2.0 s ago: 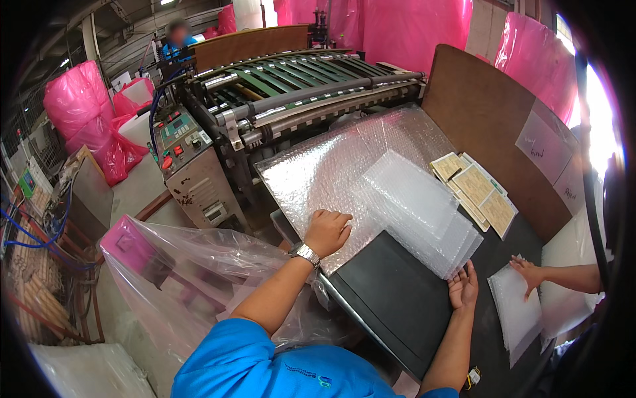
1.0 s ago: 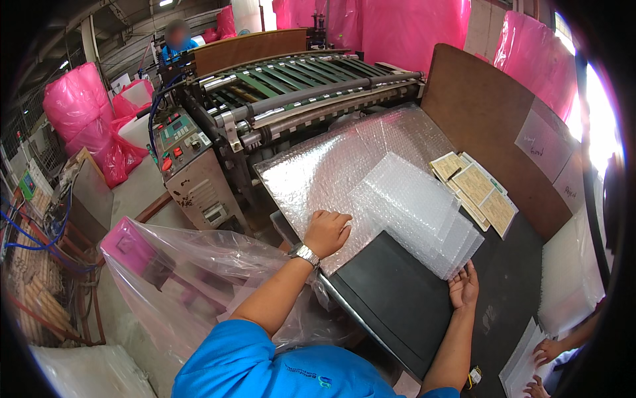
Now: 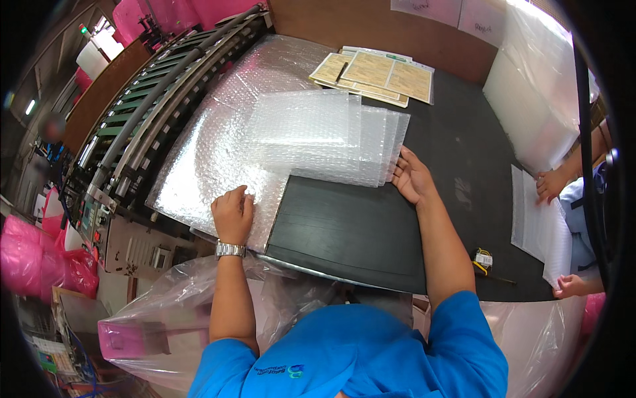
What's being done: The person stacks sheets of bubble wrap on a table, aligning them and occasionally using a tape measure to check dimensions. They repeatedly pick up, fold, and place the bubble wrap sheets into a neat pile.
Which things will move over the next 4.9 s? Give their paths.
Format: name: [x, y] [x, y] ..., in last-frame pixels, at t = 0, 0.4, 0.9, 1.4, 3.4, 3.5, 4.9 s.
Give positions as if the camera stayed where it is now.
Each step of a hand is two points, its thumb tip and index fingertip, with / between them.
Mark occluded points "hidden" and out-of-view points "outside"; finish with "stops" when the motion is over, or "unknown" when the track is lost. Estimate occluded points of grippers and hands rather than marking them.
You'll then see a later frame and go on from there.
stack of bubble wrap sheets: [323, 137] [323, 137] [319, 138] [357, 141] [342, 168] stops
left hand: [249, 197]/[245, 189] [245, 197]/[242, 188] [264, 123]/[241, 106] [333, 170]/[305, 136] [303, 213]/[291, 194] stops
right hand: [404, 149]/[394, 145] [395, 154]/[393, 145] [395, 147]/[386, 147] [393, 162]/[405, 136] [480, 137]/[471, 149] [473, 136]/[467, 147] [465, 146]/[460, 150]

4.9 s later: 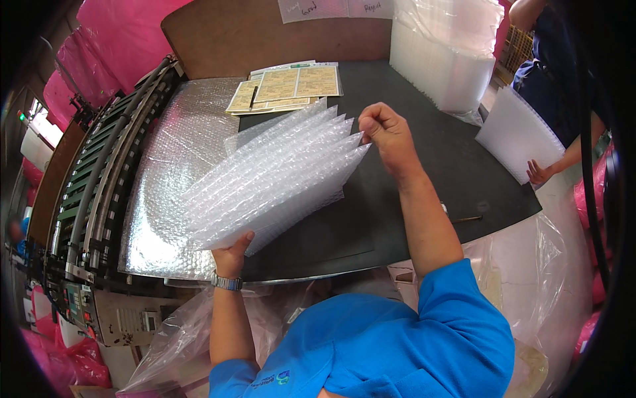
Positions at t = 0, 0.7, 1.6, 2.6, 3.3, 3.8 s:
stack of bubble wrap sheets: [275, 182] [276, 183] [252, 163] [269, 187] [168, 193] [170, 195]
left hand: [250, 234]/[235, 220] [250, 233]/[234, 219] [178, 262]/[194, 204] [251, 233]/[237, 221] [184, 255]/[155, 255] [189, 249]/[159, 252]
right hand: [364, 117]/[363, 123] [389, 96]/[379, 109] [317, 176]/[315, 141] [318, 187]/[317, 154] [317, 193]/[314, 175] [317, 196]/[313, 178]

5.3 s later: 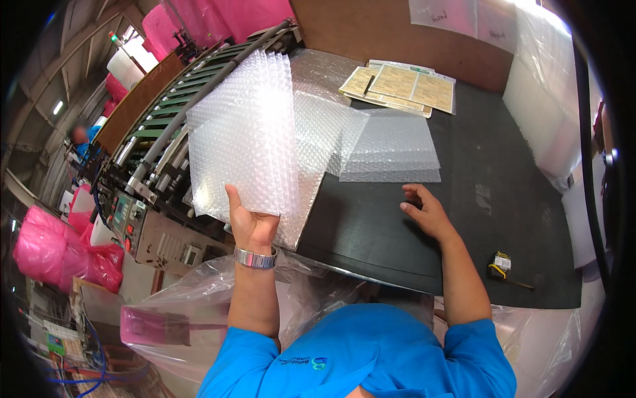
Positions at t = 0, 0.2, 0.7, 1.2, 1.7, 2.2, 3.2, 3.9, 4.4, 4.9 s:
stack of bubble wrap sheets: [243, 139] [248, 140] [334, 167] [462, 137] [365, 219] [361, 228] stops
yellow and black tape measure: [500, 266] [500, 266] [500, 266] [500, 266] [500, 266] [486, 246] [493, 220] [458, 214] [458, 213] [481, 198]
left hand: [225, 184]/[251, 168] [228, 184]/[254, 169] [303, 213]/[313, 204] [343, 239]/[345, 213] [327, 236]/[326, 216] [320, 237]/[297, 201] [317, 232]/[315, 201] [318, 232]/[318, 201] [318, 233]/[319, 202] [315, 239]/[303, 200]
right hand: [403, 207]/[405, 189] [403, 207]/[404, 189] [387, 212]/[377, 186] [494, 183]/[489, 170] [491, 247]/[507, 219] [483, 257]/[489, 231] [492, 232]/[494, 213] [460, 222]/[451, 209] [460, 221]/[450, 208] [474, 208]/[476, 187]

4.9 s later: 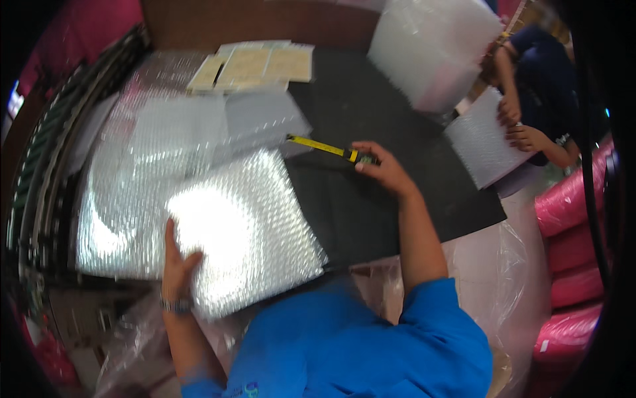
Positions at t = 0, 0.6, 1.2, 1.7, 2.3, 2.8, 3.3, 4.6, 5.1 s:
stack of bubble wrap sheets: [243, 231] [247, 203] [389, 49] [390, 122] [389, 128] stops
stack of bubble wrap sheets: [234, 124] [234, 124] [234, 124] [234, 124] [208, 144] [208, 153] [204, 149] [246, 186] [260, 202]
yellow and black tape measure: [363, 158] [390, 175] stops
left hand: [200, 257]/[174, 219] [223, 257]/[178, 226] [230, 246]/[213, 223] [242, 246]/[234, 232] [244, 247]/[239, 234] [145, 175]/[130, 164] [113, 133]/[93, 129] [173, 242]/[175, 177] [200, 223]/[191, 204]
right hand: [358, 169]/[354, 147] [316, 229]/[316, 184] [430, 108]/[423, 96] [370, 122]/[370, 114] [271, 123]/[276, 121] [282, 136]/[282, 127] [283, 127]/[279, 126] [315, 180]/[321, 136] [317, 200]/[315, 164]

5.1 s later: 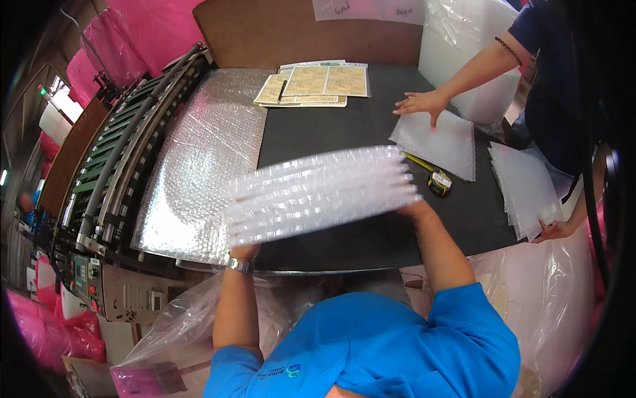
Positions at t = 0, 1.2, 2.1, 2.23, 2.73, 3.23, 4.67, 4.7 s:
stack of bubble wrap sheets: [320, 194] [291, 171] [196, 166] [193, 167] [185, 179] [170, 173] [434, 117] [431, 117]
left hand: [265, 220]/[258, 204] [280, 214]/[260, 202] [207, 226]/[173, 231] [208, 226]/[175, 231] [190, 226]/[180, 218] [166, 221]/[184, 201] [308, 243]/[301, 231] [308, 243]/[301, 231]
right hand: [371, 203]/[369, 170] [343, 181]/[349, 149] [337, 202]/[336, 179] [338, 203]/[336, 180] [339, 204]/[336, 182] [339, 203]/[336, 182] [441, 127]/[439, 136] [440, 128]/[437, 137]

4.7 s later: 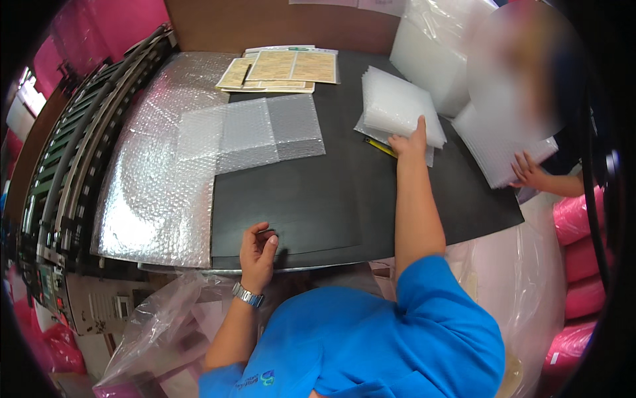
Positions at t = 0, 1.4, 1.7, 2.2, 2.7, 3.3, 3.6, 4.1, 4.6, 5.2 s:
left hand: [273, 238]/[265, 226] [231, 224]/[224, 215] [232, 224]/[226, 216] [232, 222]/[227, 215] [197, 186]/[175, 173] stops
right hand: [410, 118]/[405, 126] [303, 131]/[308, 123] [304, 130]/[308, 122] [305, 129]/[308, 122] [306, 131]/[307, 123] [309, 129]/[306, 124] [308, 129]/[306, 125] [308, 129]/[305, 124] [308, 130]/[306, 125] [303, 131]/[300, 125]

